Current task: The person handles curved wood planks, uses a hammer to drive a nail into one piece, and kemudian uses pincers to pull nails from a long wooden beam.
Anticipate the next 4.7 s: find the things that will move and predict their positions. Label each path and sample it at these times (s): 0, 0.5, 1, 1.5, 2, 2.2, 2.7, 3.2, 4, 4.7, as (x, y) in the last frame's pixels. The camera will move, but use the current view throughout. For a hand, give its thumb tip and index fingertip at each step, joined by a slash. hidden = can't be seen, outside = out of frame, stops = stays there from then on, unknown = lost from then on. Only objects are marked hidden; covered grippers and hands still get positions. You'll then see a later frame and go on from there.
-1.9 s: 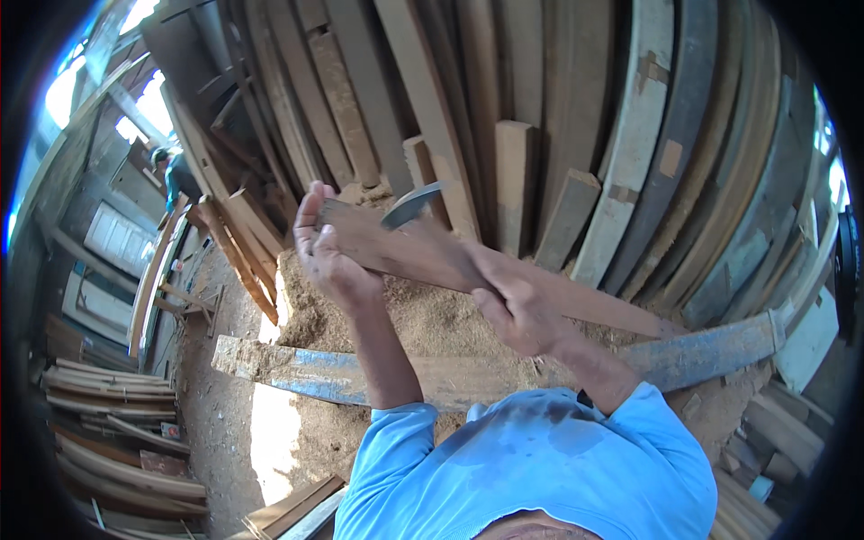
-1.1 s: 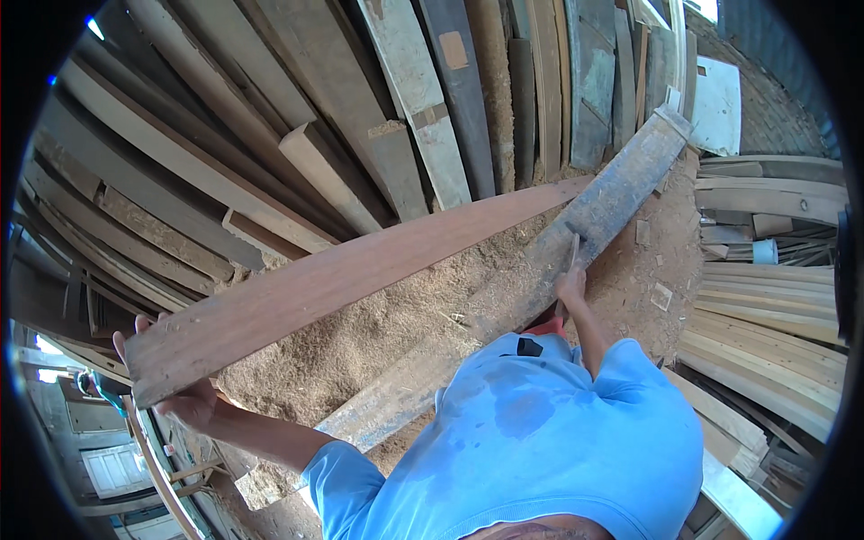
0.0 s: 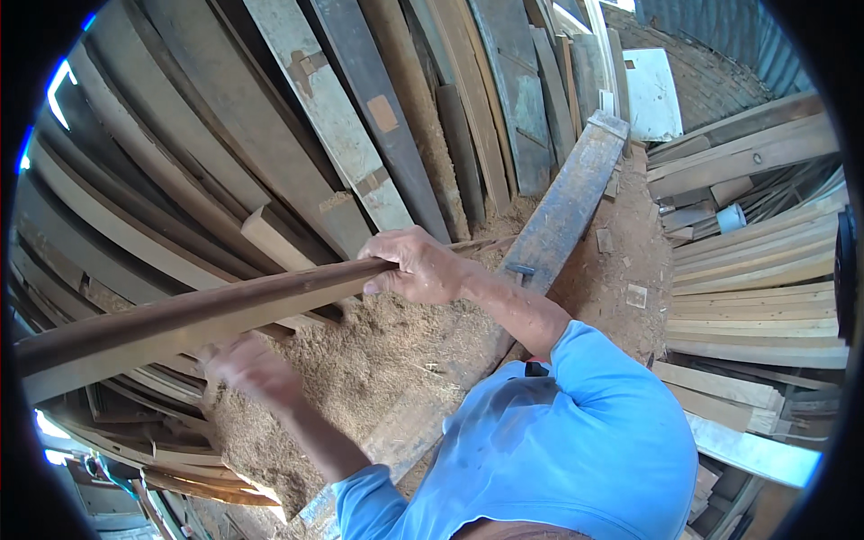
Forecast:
long plank with yellow and red paint: (304, 288) (414, 181) (487, 73) (504, 42) (521, 23) (551, 12) (693, 6) (791, 87) hidden hidden
left hand: (232, 373)/(201, 331) (393, 167)/(323, 168) (494, 43)/(430, 46) (527, 80)/(518, 88) (534, 53)/(528, 61) (559, 43)/(554, 53) (688, 6)/(686, 14) unknown
right hand: (372, 290)/(369, 270) (563, 169)/(556, 174) (599, 221)/(594, 222) (649, 212)/(645, 214) (640, 181)/(639, 182) (658, 196)/(656, 198) (705, 178)/(702, 179) (776, 190)/(774, 190) (763, 134)/(760, 131) (758, 127)/(749, 124)

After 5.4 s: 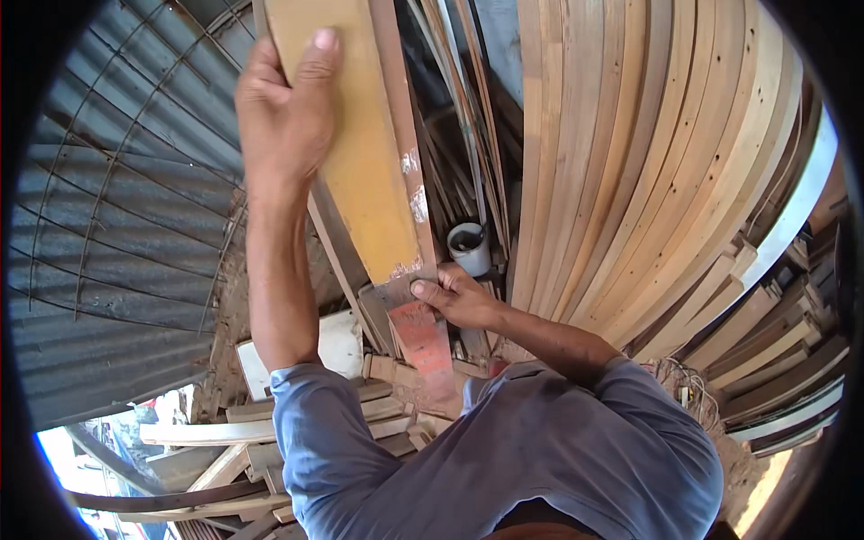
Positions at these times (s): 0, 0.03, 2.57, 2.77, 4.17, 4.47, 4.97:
long plank with yellow and red paint: (362, 148) (357, 155) hidden (431, 8) (465, 31) stops
right hand: (411, 290)/(404, 293) (412, 292)/(404, 294) (556, 144)/(572, 118) (557, 146)/(572, 121) (562, 148)/(575, 122) (557, 143)/(571, 118) (557, 141)/(570, 117)

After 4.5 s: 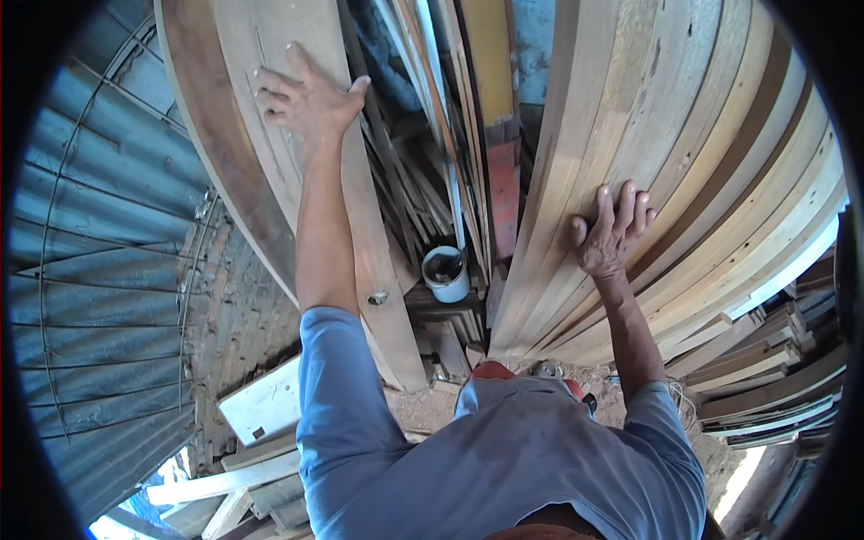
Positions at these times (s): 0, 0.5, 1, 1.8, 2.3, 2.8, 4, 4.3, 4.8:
long plank with yellow and red paint: (491, 61) (491, 61) (491, 61) (498, 15) (461, 54) outside (406, 72) (405, 90) outside
left hand: (354, 77)/(288, 46) (324, 89)/(260, 54) (321, 87)/(260, 58) (330, 83)/(270, 52) (332, 82)/(272, 55) (323, 92)/(265, 62) (316, 72)/(268, 59) (309, 76)/(263, 62) (301, 86)/(260, 73)
right hand: (580, 218)/(604, 186) (580, 214)/(602, 183) (474, 158)/(496, 114) (478, 100)/(522, 81) (436, 55)/(480, 21) (458, 45)/(426, 20) unknown

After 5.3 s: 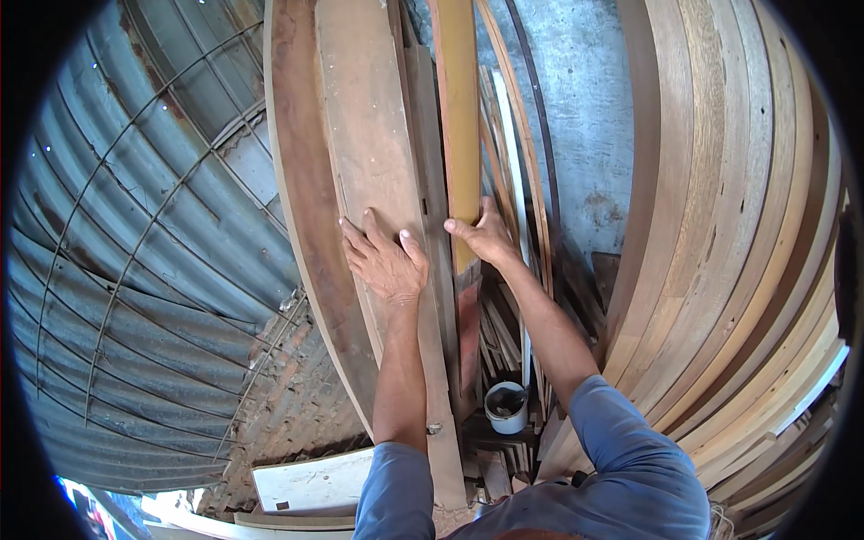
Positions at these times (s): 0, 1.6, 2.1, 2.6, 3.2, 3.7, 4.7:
long plank with yellow and red paint: (459, 148) hidden hidden (552, 282) (578, 150) (536, 157) (522, 158)

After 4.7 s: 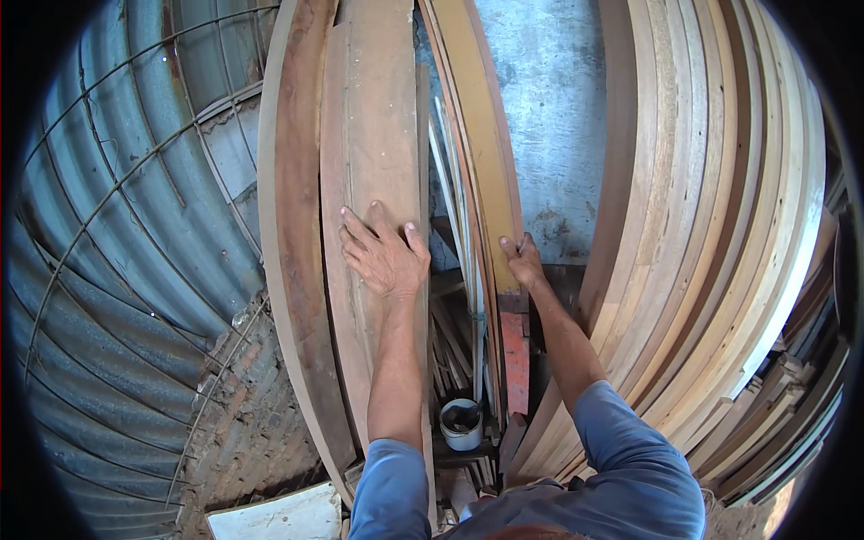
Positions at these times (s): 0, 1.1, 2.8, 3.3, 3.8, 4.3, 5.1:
long plank with yellow and red paint: (491, 175) (514, 230) (516, 263) (516, 263) (512, 264) (539, 230) (569, 189)
left hand: (404, 227)/(371, 204) (406, 225)/(372, 201) (484, 319)/(474, 303) (506, 364)/(502, 356) (532, 317)/(535, 317) (547, 299)/(549, 296) (568, 281)/(566, 282)
right hand: (502, 239)/(517, 240) (529, 211)/(520, 225) unknown

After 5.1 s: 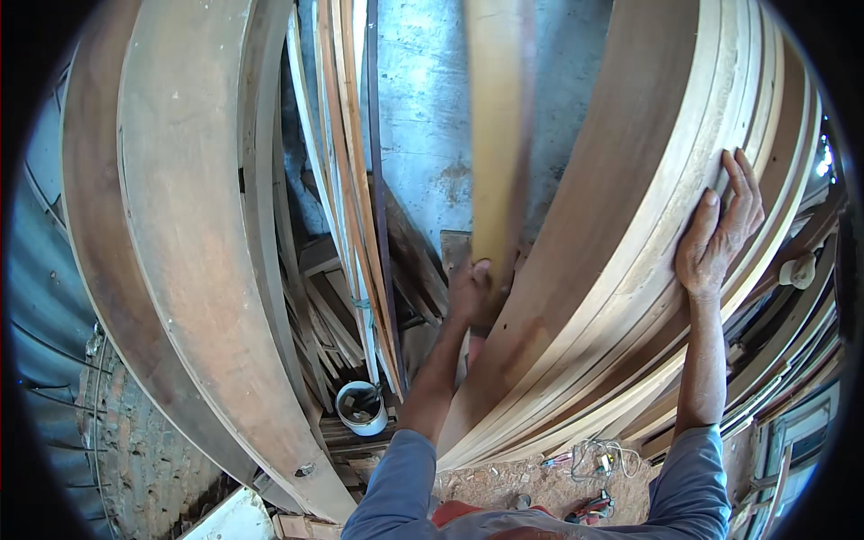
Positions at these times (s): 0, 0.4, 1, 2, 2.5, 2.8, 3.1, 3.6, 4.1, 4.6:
long plank with yellow and red paint: (499, 142) (421, 129) (426, 118) (440, 215) (435, 224) (424, 229) (410, 206) (428, 118) (457, 175) (457, 175)
left hand: (480, 260)/(477, 258) (438, 256)/(424, 255) (452, 252)/(431, 249) (456, 271)/(447, 260) (454, 267)/(445, 261) (445, 281)/(434, 276) (454, 276)/(424, 261) (454, 267)/(424, 258) (431, 441)/(421, 435) (386, 533)/outside

